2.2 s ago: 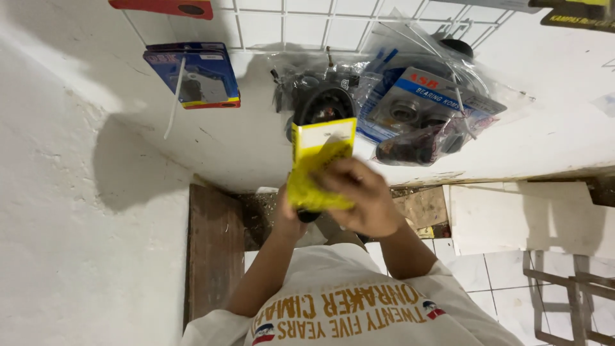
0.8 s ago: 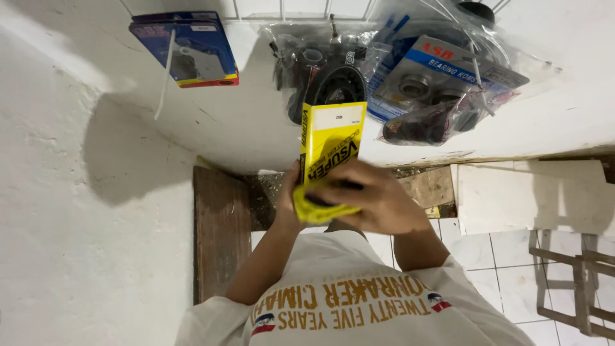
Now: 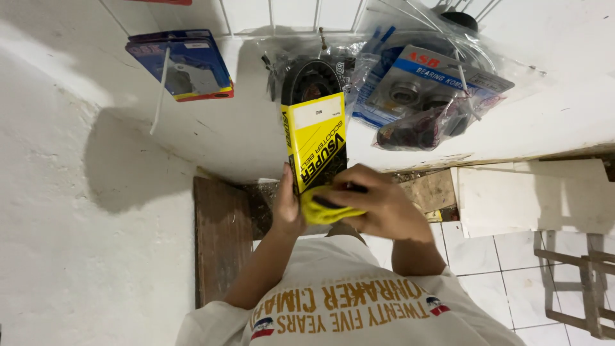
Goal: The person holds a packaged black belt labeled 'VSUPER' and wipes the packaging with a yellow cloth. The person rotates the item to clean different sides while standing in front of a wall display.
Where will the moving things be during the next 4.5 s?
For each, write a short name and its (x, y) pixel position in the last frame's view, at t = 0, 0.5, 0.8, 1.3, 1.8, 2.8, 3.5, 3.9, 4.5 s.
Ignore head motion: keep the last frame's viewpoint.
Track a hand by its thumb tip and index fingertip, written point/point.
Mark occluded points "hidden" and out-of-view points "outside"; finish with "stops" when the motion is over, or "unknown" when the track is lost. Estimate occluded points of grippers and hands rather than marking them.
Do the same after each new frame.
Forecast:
black belt in yellow VSUPER sleeve: (316, 135) (309, 137) (314, 135) (305, 136) (309, 141) (314, 149) (314, 151) (318, 155) (322, 157)
yellow cloth with black trim: (327, 206) (346, 189) (324, 204) (331, 192) (338, 184) (344, 179) (348, 170) (367, 152) (366, 154)
left hand: (285, 166)/(319, 153) (277, 165)/(311, 149) (281, 167)/(316, 156) (274, 168)/(305, 150) (281, 173)/(307, 157) (278, 180)/(311, 164) (287, 182)/(310, 167) (289, 183)/(311, 168) (297, 185)/(316, 176)
right hand: (336, 220)/(319, 198) (354, 210)/(341, 179) (334, 219)/(319, 192) (333, 209)/(326, 185) (344, 202)/(336, 178) (339, 200)/(345, 174) (358, 178)/(369, 152) (368, 164)/(378, 142) (372, 161)/(383, 139)

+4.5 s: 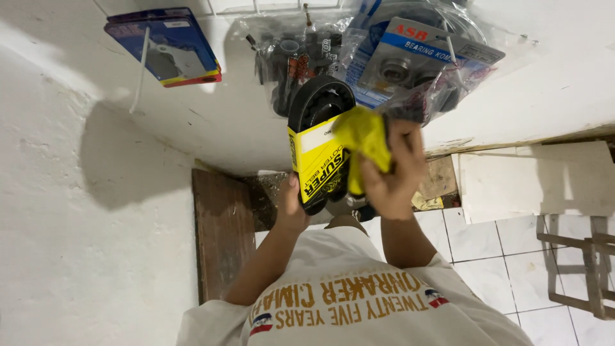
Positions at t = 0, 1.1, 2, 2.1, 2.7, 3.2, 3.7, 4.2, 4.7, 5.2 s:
yellow cloth with black trim: (363, 141) (348, 160) (363, 137) (333, 167) (316, 171) (356, 131) (333, 157) (333, 155) (357, 132) (361, 130)
right hand: (370, 149)/(381, 125) (362, 166)/(376, 140) (366, 141)/(379, 125) (344, 172)/(361, 146) (322, 185)/(322, 156) (353, 142)/(366, 108) (344, 161)/(362, 130) (329, 175)/(339, 140) (345, 160)/(360, 131) (361, 140)/(376, 105)

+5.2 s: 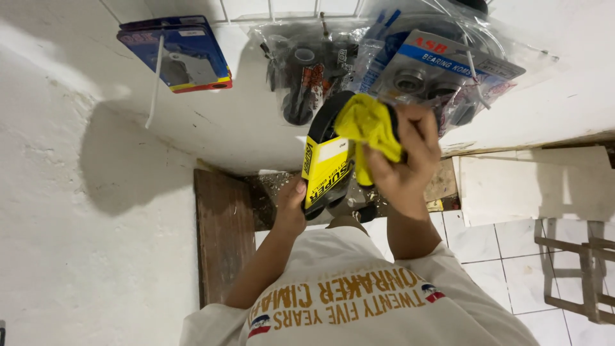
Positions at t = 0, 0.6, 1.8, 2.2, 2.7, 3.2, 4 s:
yellow cloth with black trim: (368, 131) (342, 160) (357, 144) (370, 149) (348, 157) (378, 136) (331, 181)
left hand: (303, 182)/(320, 169) (302, 182)/(321, 169) (298, 184)/(321, 172) (286, 183)/(312, 171) (301, 182)/(324, 172) (290, 184)/(313, 175) (304, 180)/(324, 173)
right hand: (368, 140)/(384, 105) (341, 177)/(351, 137) (352, 163)/(366, 123) (378, 159)/(382, 133) (354, 169)/(369, 132) (380, 150)/(393, 118) (343, 198)/(345, 157)

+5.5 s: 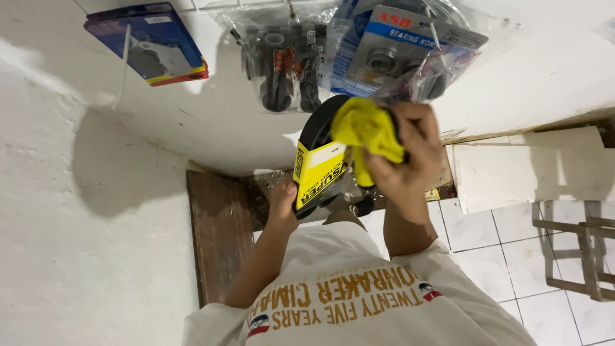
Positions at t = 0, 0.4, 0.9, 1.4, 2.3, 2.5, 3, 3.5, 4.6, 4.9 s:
black belt in yellow VSUPER sleeve: (322, 158) (323, 155) (336, 149) (316, 141) (298, 139) (290, 134) (307, 139) (305, 141) (308, 142) (312, 143)
yellow cloth with black trim: (366, 135) (377, 142) (337, 169) (364, 141) (334, 104) (334, 119) (304, 138) (350, 106) (324, 133) (325, 129)
left hand: (289, 185)/(313, 174) (289, 183)/(311, 168) (305, 176)/(324, 167) (281, 169)/(303, 155) (265, 168)/(290, 154) (257, 161)/(282, 149) (276, 165)/(300, 158) (272, 170)/(293, 160) (277, 170)/(297, 163) (282, 169)/(302, 158)
right hand: (359, 151)/(375, 117) (375, 154)/(386, 124) (341, 188)/(344, 152) (367, 149)/(377, 127) (337, 117)/(345, 80) (340, 129)/(346, 100) (317, 148)/(328, 106) (349, 118)/(359, 88) (328, 142)/(340, 111) (323, 146)/(337, 111)

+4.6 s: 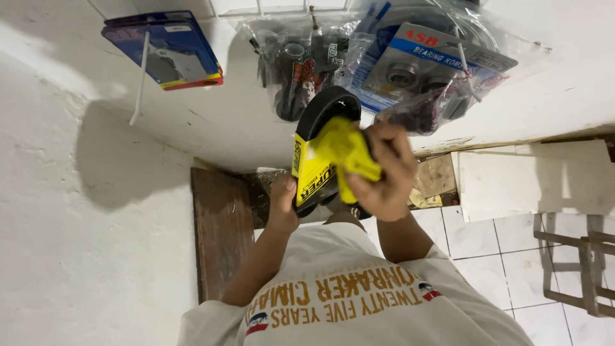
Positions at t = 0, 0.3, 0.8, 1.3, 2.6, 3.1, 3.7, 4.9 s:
black belt in yellow VSUPER sleeve: (323, 153) (327, 155) (326, 152) (324, 149) (319, 148) (315, 148) (309, 140) (295, 131)
yellow cloth with black trim: (346, 152) (348, 148) (340, 161) (327, 173) (338, 166) (351, 153) (321, 180) (351, 168)
left hand: (292, 179)/(311, 173) (297, 180)/(316, 169) (294, 180)/(315, 175) (292, 178)/(311, 175) (287, 177)/(311, 166) (282, 177)/(306, 164) (280, 170)/(304, 156) (270, 168)/(297, 148)
right hand: (350, 161)/(363, 130) (345, 165)/(360, 130) (346, 167)/(363, 136) (341, 183)/(359, 149) (348, 170)/(360, 145) (351, 165)/(365, 138) (323, 193)/(330, 166) (355, 175)/(361, 151)

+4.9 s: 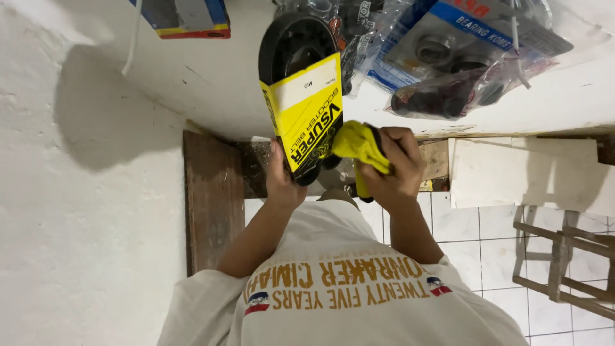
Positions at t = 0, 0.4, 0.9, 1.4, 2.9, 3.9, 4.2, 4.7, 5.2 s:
yellow cloth with black trim: (361, 150) (347, 167) (341, 163) (328, 177) (328, 180) (328, 189) (336, 182) (339, 185) (358, 172)
left hand: (273, 142)/(304, 122) (273, 138)/(306, 117) (265, 138)/(304, 115) (266, 136)/(303, 111) (270, 138)/(311, 119) (277, 143)/(304, 114) (268, 140)/(300, 117) (274, 138)/(316, 118) (264, 133)/(304, 109)
right hand: (365, 157)/(376, 132) (347, 169)/(357, 147) (343, 171)/(352, 144) (331, 183)/(330, 160) (324, 185)/(326, 163) (328, 197)/(329, 168) (332, 195)/(334, 167) (337, 192)/(336, 168) (360, 179)/(358, 151)

